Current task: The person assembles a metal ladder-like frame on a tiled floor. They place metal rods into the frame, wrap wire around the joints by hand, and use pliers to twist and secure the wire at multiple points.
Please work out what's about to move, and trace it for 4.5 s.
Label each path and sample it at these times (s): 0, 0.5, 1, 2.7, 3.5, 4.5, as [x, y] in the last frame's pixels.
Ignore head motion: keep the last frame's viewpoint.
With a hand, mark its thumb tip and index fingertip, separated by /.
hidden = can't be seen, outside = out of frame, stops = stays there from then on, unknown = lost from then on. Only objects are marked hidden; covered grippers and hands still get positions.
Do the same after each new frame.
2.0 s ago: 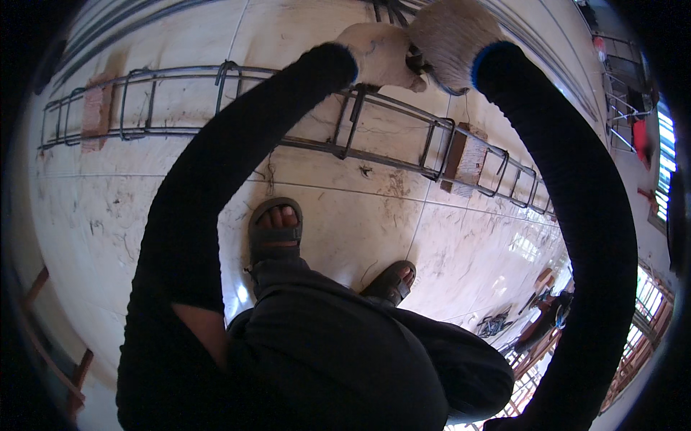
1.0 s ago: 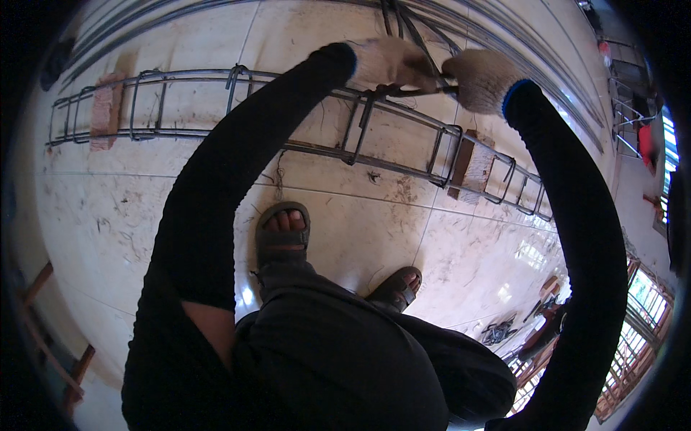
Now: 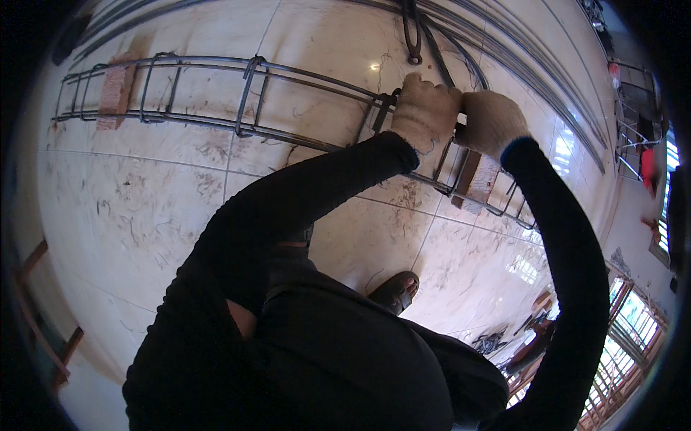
steel wire-tying pliers: [458, 121] [472, 125] [474, 114] [465, 98] [466, 195] [414, 253]
left hand: [450, 110]/[448, 97] [456, 116]/[456, 108] [460, 108]/[459, 98] [453, 99]/[449, 91] [446, 307]/[469, 300] [380, 209]/[375, 223]
right hand: [463, 127]/[462, 112] [469, 135]/[478, 135] [473, 114]/[474, 107] [474, 95]/[478, 93] [488, 203]/[496, 204] [430, 263]/[437, 260]

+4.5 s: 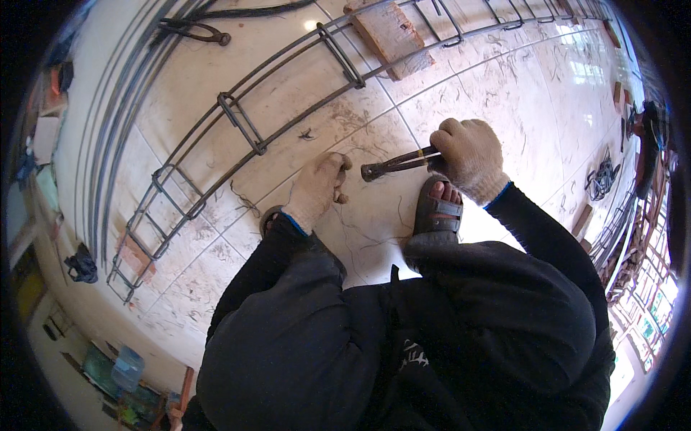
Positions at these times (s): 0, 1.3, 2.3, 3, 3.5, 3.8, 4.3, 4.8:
steel wire-tying pliers: [404, 163] [395, 178] [386, 187] [438, 119] [436, 114] stops
short piece of thin tie wire: hidden [365, 181] [337, 202] [345, 147] [371, 143] [372, 139] [374, 151] [381, 176]
left hand: [336, 155]/[348, 167] [356, 168]/[360, 186] [314, 138]/[327, 157] [297, 146]/[319, 160] [323, 162]/[335, 144] [325, 167]/[340, 154] [329, 177]/[337, 174] [343, 198]/[338, 211]
right hand: [436, 156]/[439, 147] [409, 175]/[401, 171] [417, 193]/[397, 190] [458, 142]/[451, 136] [406, 143]/[393, 151] [415, 134]/[396, 148] [418, 133]/[417, 145] [426, 144]/[438, 146]

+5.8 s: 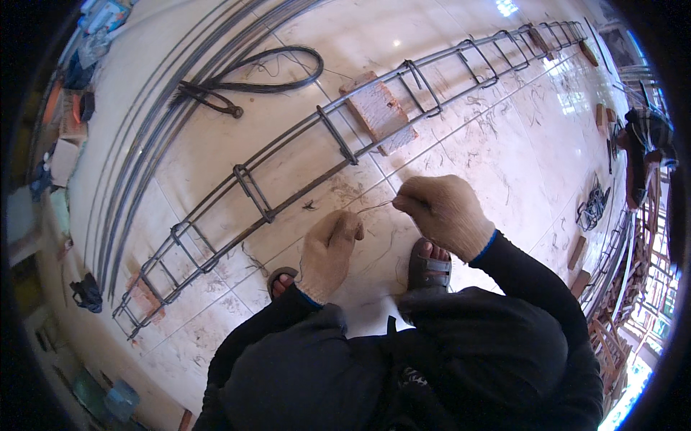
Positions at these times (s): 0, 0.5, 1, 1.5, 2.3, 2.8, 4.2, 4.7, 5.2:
short piece of thin tie wire: [376, 206] [364, 195] [367, 193] [365, 191] [374, 191] [379, 193] [386, 204] [377, 223] [369, 189]
left hand: [353, 215]/[355, 232] [324, 210]/[341, 225] [321, 212]/[344, 226] [325, 211]/[347, 213] [347, 207]/[363, 218] [361, 201]/[374, 211] [372, 210]/[371, 212] [364, 215]/[361, 212] [349, 193]/[363, 198]
right hand: [397, 205]/[403, 204] [410, 193]/[406, 180] [409, 194]/[406, 184] [407, 198]/[405, 189] [404, 209]/[398, 202] [403, 202]/[400, 195] [404, 210]/[404, 208] [392, 226]/[393, 226] [385, 204]/[382, 197]

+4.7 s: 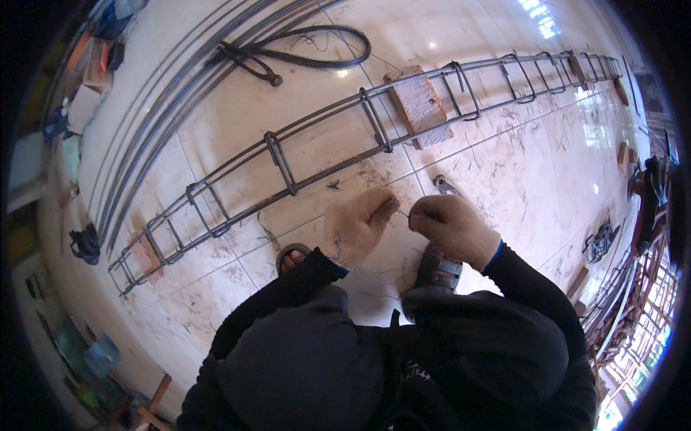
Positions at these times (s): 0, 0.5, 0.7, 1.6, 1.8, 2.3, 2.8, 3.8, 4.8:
short piece of thin tie wire: [403, 213] [400, 179] [381, 230] [369, 186] [358, 190] [373, 164] [413, 185] [369, 93] [367, 93]
left hand: [392, 204]/[389, 199] [380, 179]/[392, 186] [367, 159]/[384, 161] [342, 149]/[339, 149] [312, 154]/[312, 151] [313, 128]/[314, 131] [408, 171]/[407, 168] [357, 84]/[347, 85] [368, 99]/[368, 86]
right hand: [417, 219]/[417, 219] [416, 196]/[412, 189] [394, 218]/[387, 216] [408, 219]/[399, 225] [403, 230]/[395, 232] [451, 216]/[445, 221] [418, 204]/[419, 195] [383, 117]/[383, 119] [378, 84]/[385, 93]

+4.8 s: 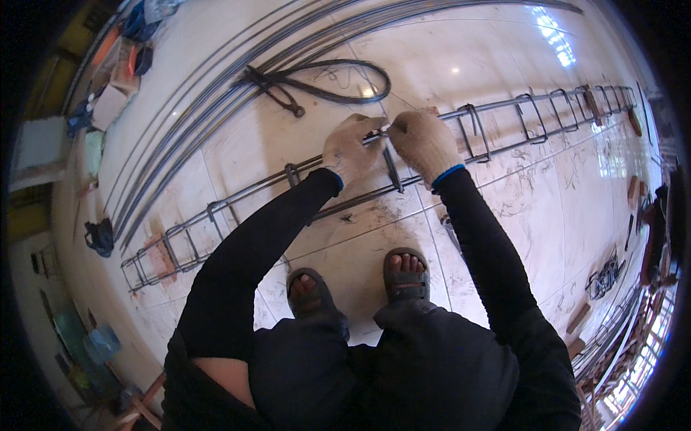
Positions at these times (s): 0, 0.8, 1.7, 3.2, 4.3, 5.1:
left hand: [383, 137]/[384, 124] [382, 120]/[377, 123] [375, 124]/[372, 126] [367, 125]/[365, 129] [369, 136]/[366, 134] [370, 171]/[362, 148]
right hand: [392, 125]/[399, 133] [356, 337]/[299, 237] [375, 120]/[375, 117] [379, 159]/[372, 151] [377, 141]/[372, 135] [378, 137]/[378, 137]

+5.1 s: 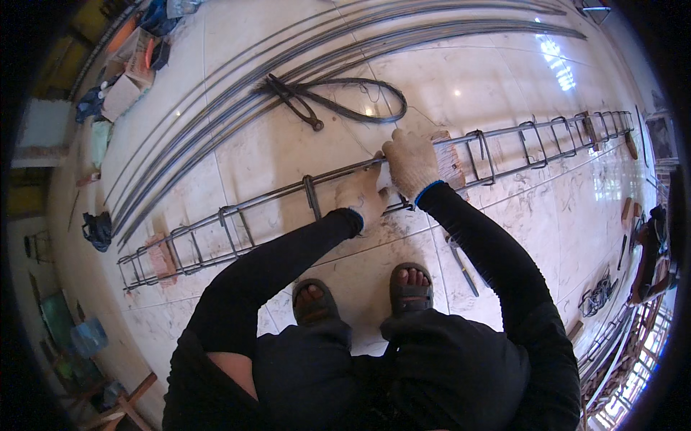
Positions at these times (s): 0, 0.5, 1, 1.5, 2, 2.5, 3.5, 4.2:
short piece of thin tie wire: hidden hidden hidden [395, 182] [405, 188] [405, 187] [394, 156] [389, 149]
left hand: [384, 188]/[377, 166] [399, 197]/[386, 202] [407, 226]/[393, 230] [390, 176]/[392, 178] [402, 161]/[405, 166] [404, 185]/[407, 181] [393, 161]/[390, 164] [385, 140]/[386, 147]
right hand: [395, 157]/[394, 156] [394, 158]/[393, 150] [400, 177]/[405, 180] [400, 183]/[405, 189] [404, 194]/[411, 198] [402, 191]/[404, 201] [402, 150]/[398, 149] [399, 154]/[396, 149]

